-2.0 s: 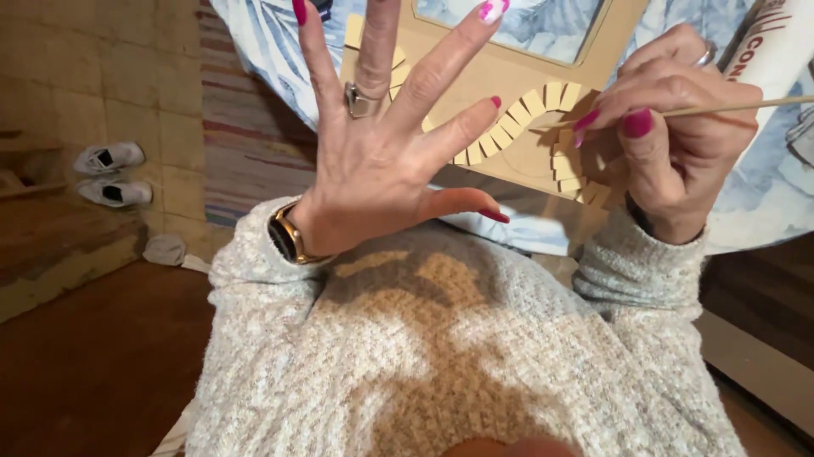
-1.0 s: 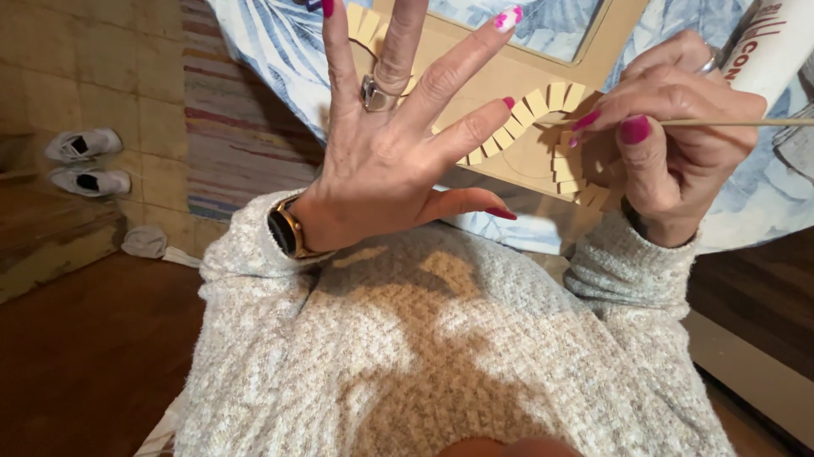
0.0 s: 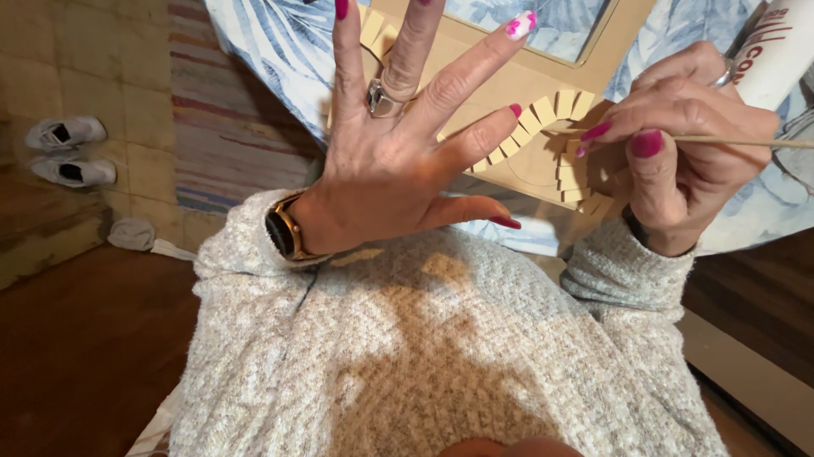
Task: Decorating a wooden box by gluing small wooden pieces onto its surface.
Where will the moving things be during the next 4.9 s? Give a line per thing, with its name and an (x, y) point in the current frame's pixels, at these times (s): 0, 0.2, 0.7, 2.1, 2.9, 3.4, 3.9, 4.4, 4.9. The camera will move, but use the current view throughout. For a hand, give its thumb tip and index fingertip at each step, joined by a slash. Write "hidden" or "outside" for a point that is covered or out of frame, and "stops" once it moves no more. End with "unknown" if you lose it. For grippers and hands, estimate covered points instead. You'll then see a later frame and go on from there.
thin wooden skewer: (706, 140) (707, 142) (708, 142) (707, 149) (705, 154) (705, 157) stops
left hand: (485, 219)/(499, 110) (479, 219)/(496, 113) (482, 221)/(497, 115) (495, 227)/(504, 110) (498, 225)/(510, 109) (498, 225)/(512, 110) (502, 225)/(519, 105) stops
right hand: (640, 130)/(611, 121) (640, 134)/(611, 122) (638, 136)/(613, 122) (643, 140)/(617, 130) (640, 144)/(612, 129) (639, 150)/(613, 132) (657, 153)/(626, 142) (653, 141)/(624, 133) (645, 147)/(619, 132)

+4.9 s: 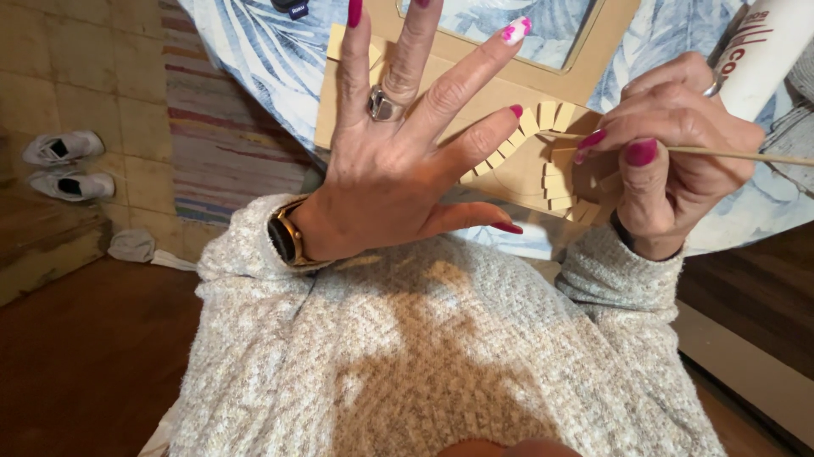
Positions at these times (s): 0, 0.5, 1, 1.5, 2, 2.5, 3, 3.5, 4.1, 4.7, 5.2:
thin wooden skewer: (697, 151) (696, 152) (699, 155) (713, 136) (703, 140) (704, 140) (733, 140) (715, 157) (722, 158) (744, 128) (718, 138)
left hand: (494, 227)/(507, 110) (496, 226)/(505, 110) (497, 226)/(505, 111) (498, 230)/(499, 113) (510, 224)/(497, 102) (509, 224)/(495, 105) (511, 229)/(492, 112) (509, 232)/(493, 118) (498, 240)/(492, 132) (489, 242)/(489, 129) (489, 239)/(484, 134)
right hand: (631, 143)/(606, 129) (634, 143)/(607, 129) (634, 144)/(607, 132) (666, 118)/(633, 112) (642, 120)/(618, 113) (641, 121)/(617, 113) (695, 129)/(651, 116) (662, 163)/(626, 145) (672, 155)/(632, 142) (688, 115)/(650, 105) (672, 117)/(637, 107)

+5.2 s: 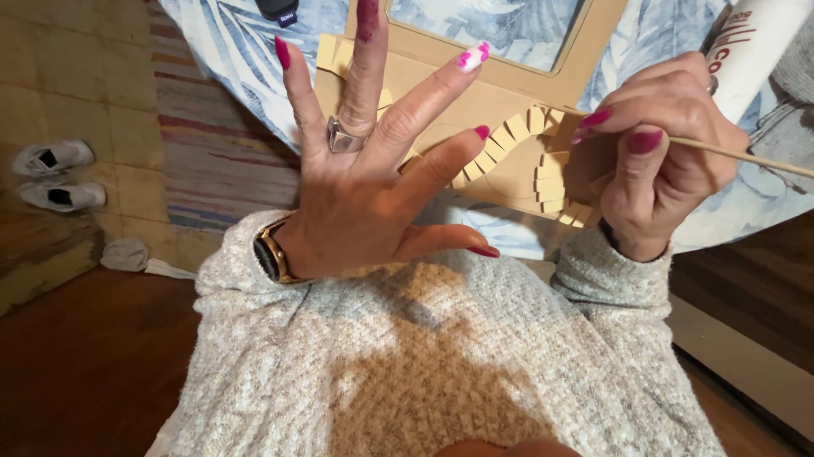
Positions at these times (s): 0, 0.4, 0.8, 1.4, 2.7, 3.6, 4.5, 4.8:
thin wooden skewer: (689, 142) (686, 142) (686, 145) (714, 137) (704, 162) (705, 167) (718, 140) (716, 140)
left hand: (471, 246)/(464, 142) (472, 246)/(463, 144) (471, 244)/(466, 142) (480, 251)/(476, 138) (481, 249)/(474, 140) (482, 249)/(470, 147) (497, 276)/(492, 162) (501, 274)/(495, 157)
right hand: (643, 123)/(611, 113) (633, 128)/(608, 116) (637, 127)/(610, 118) (663, 126)/(628, 113) (663, 157)/(624, 148) (652, 162)/(615, 152) (665, 126)/(632, 114) (662, 122)/(628, 114)

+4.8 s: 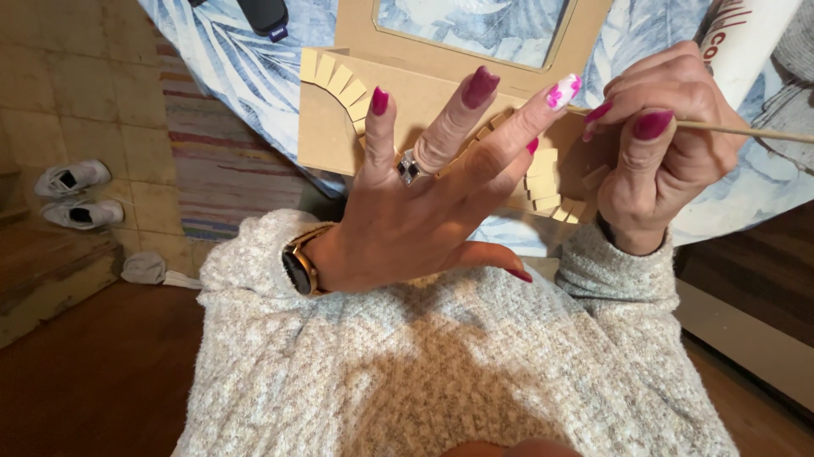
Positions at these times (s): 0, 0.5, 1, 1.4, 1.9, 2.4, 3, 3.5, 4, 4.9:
thin wooden skewer: (702, 126) outside hidden outside outside outside (736, 307) (669, 426) outside (563, 274)
white glue bottle with brown nozzle: (740, 41) (740, 41) (740, 41) (740, 41) (740, 41) (740, 41) (740, 41) (740, 41) (740, 41) (732, 55)
small rectangular wooden piece: hidden hidden hidden hidden hidden hidden (669, 155) (564, 254) (550, 265) (508, 228)
left hand: (496, 271)/(485, 155) (480, 298)/(489, 150) (382, 256)/(350, 129) (385, 256)/(358, 123) (405, 245)/(389, 137) (477, 269)/(480, 224) (515, 327)/(539, 293) (544, 260)/(569, 240) (528, 275)/(544, 270) (488, 239)/(489, 226)
right hand: (645, 111)/(614, 104) (783, 114)/(732, 113) (691, 147)/(646, 149) (672, 138)/(621, 123) (794, 129)/(739, 119) (642, 146)/(667, 137) (663, 156)/(697, 159) (576, 266)/(590, 258) (559, 278)/(563, 272) (666, 103)/(723, 116)

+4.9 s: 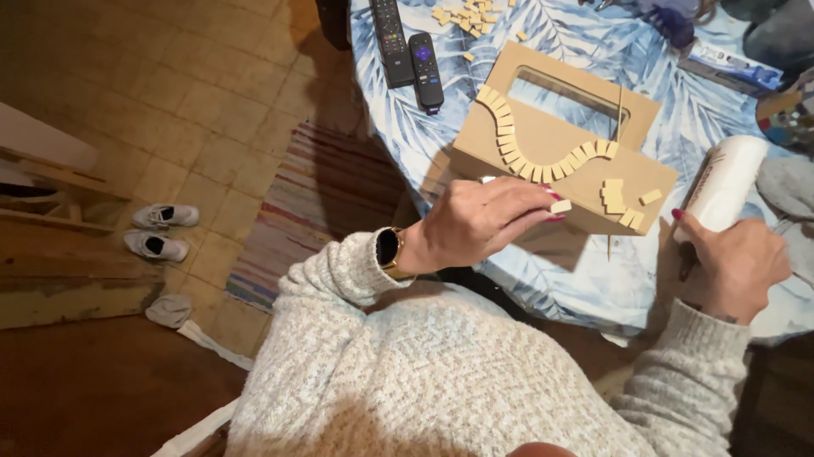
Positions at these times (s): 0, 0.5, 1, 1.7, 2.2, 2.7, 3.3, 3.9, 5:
white glue bottle with brown nozzle: (720, 190) (778, 207) (740, 210) (728, 236) (732, 247) (733, 250) (732, 222) (738, 229) (752, 197)
small rectangular wooden piece: (561, 206) (565, 190) (571, 185) (573, 182) (572, 184) (576, 189) (577, 195) (584, 196) (599, 256)
left hand: (545, 218)/(549, 199) (556, 200)/(557, 181) (560, 196)/(557, 177) (554, 192)/(562, 174) (551, 195)/(561, 181) (547, 198)/(564, 184) (556, 201)/(566, 190) (569, 207)/(573, 192) (579, 251)/(587, 257)
right hand: (677, 224)/(726, 243) (797, 234)/(772, 193) (722, 252)/(788, 198) (698, 274)/(785, 216) (736, 290)/(778, 212) (763, 280)/(758, 210) (732, 263)/(794, 191) (754, 266)/(801, 182) (747, 180)/(739, 180)

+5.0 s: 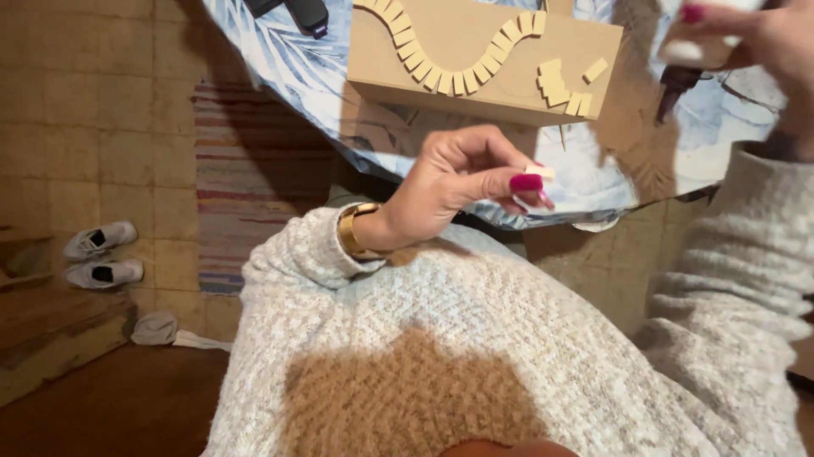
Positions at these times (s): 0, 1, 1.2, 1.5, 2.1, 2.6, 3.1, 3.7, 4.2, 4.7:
white glue bottle with brown nozzle: (703, 32) (633, 42) stops
small rectangular wooden piece: (541, 173) (556, 187) (562, 200) (569, 212) (548, 85) (527, 89) (528, 95) (526, 100) (529, 96) (530, 90)
left hand: (517, 173)/(528, 176) (527, 187)/(542, 197) (532, 206)/(549, 215) (531, 216)/(555, 222) (245, 214)/(281, 206) (184, 162)/(239, 168) (174, 169)/(241, 168) (187, 163)/(248, 167) (260, 195)/(293, 174) (414, 176)/(419, 166)
right hand: (698, 13)/(688, 14) (555, 199)/(561, 166) (556, 207)/(570, 173) (570, 243)/(580, 199) (556, 108)/(560, 63) (530, 117)/(539, 68) (533, 116)/(538, 73) (532, 115)/(536, 79) (536, 110)/(538, 76) (535, 108)/(540, 70)

